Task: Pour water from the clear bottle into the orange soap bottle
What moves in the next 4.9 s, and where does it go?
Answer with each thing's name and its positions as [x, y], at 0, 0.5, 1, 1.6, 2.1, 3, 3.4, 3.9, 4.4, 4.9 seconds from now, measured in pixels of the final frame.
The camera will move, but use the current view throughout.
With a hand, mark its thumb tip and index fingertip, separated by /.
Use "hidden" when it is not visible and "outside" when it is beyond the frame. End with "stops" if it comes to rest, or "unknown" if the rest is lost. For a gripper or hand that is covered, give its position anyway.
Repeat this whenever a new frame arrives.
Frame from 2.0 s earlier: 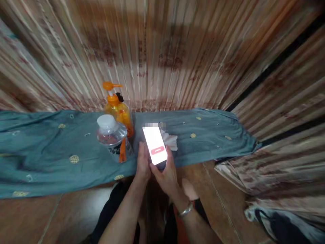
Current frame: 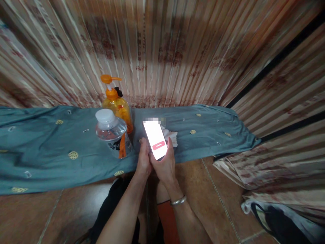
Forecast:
black smartphone: [155, 140] [186, 137] [220, 130] [225, 127] stops
left hand: [144, 135]/[157, 135] [157, 140]/[161, 139] [155, 142]/[160, 143] [154, 141]/[159, 142] [152, 141]/[156, 143] [147, 151]/[150, 149] [150, 156]/[154, 153] [132, 159]/[141, 153] [108, 162]/[109, 164] [124, 140]/[83, 127]
right hand: [151, 153]/[168, 137] [184, 148]/[196, 134] [216, 138]/[230, 133] [222, 133]/[235, 130] [221, 131]/[234, 130] [166, 195]/[158, 192] [172, 214]/[163, 210] [150, 162]/[147, 161] [135, 122]/[131, 124] [134, 110]/[131, 103]

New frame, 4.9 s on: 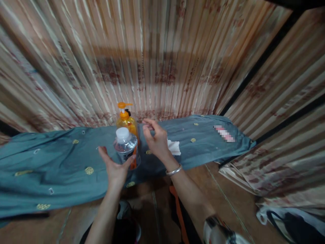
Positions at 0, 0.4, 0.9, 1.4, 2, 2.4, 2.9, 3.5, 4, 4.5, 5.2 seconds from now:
white bottle cap: [122, 134] [122, 134] [123, 134] [122, 134] [121, 134] [121, 134] [120, 129] [145, 135] [181, 149] [185, 149] [190, 149]
left hand: [136, 151]/[100, 144] [140, 150]/[106, 142] [137, 152]/[121, 146] [136, 153]/[121, 147] [136, 153]/[120, 146] [135, 153]/[121, 146] [136, 151]/[120, 146] [137, 152]/[118, 145] [137, 154]/[117, 144] [133, 157]/[110, 150] [132, 158]/[110, 152]
right hand: [143, 126]/[140, 120] [130, 130]/[132, 121] [111, 141]/[122, 131] [113, 141]/[119, 137] [117, 140]/[114, 127] [116, 140]/[113, 125] [117, 135]/[112, 125] [145, 132]/[145, 133] [178, 149]/[178, 146] [180, 144]/[181, 139] [125, 133]/[125, 119]

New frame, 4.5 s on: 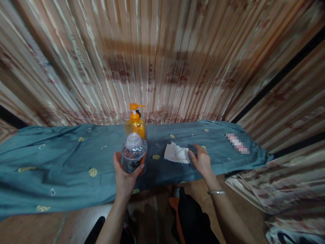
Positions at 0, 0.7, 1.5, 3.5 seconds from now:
orange soap bottle: [136, 127] [132, 126] [149, 137] [168, 153]
orange pump dispenser top: [135, 111] [132, 112] [153, 112] [178, 133]
left hand: [141, 162]/[117, 151] [140, 164]/[116, 154] [160, 178]/[160, 164] [169, 162]/[158, 153]
right hand: [189, 150]/[191, 145] [133, 134]/[134, 119] [147, 133]/[152, 120] [159, 147]/[163, 136]

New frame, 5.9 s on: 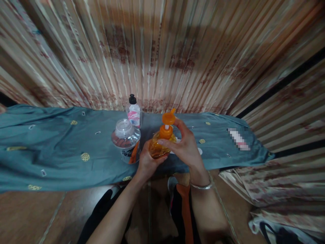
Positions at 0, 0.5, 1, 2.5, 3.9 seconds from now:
orange pump dispenser top: [168, 125] [217, 80] [242, 58] [189, 117] [192, 126]
left hand: [168, 156]/[155, 141] [168, 156]/[155, 142] [167, 154]/[157, 141] [166, 156]/[154, 142] [162, 160]/[152, 142]
right hand: [156, 139]/[163, 125] [203, 92]/[192, 93] [223, 76]/[211, 82] [192, 120]/[186, 114] [164, 155]/[159, 138]

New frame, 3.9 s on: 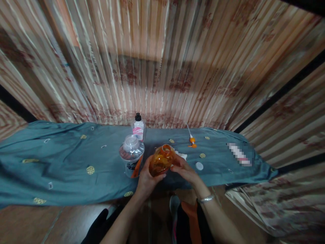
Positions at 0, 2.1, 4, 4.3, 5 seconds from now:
clear plastic water bottle: [132, 155] [131, 154] [115, 155] [114, 158] [120, 156]
orange soap bottle: [161, 160] [157, 157] [158, 160] [158, 160] [170, 150]
left hand: [164, 174]/[155, 156] [133, 164]/[129, 161] [104, 173]/[118, 161] [107, 172]/[121, 159] [108, 169]/[126, 161]
right hand: [166, 169]/[162, 152] [150, 176]/[158, 159] [91, 189]/[120, 151] [95, 201]/[121, 154] unknown

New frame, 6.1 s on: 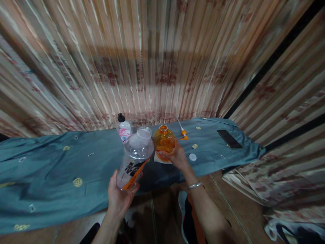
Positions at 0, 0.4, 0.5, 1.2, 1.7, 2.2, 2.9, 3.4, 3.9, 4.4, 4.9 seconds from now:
clear plastic water bottle: [135, 159] [137, 160] [137, 159] [133, 159] [132, 159] [131, 157] [130, 155] [129, 154] [128, 153] [128, 155] [130, 155]
left hand: [120, 171]/[128, 164] [121, 172]/[126, 167] [121, 172]/[125, 167] [116, 171]/[121, 167] [114, 169]/[119, 167] unknown

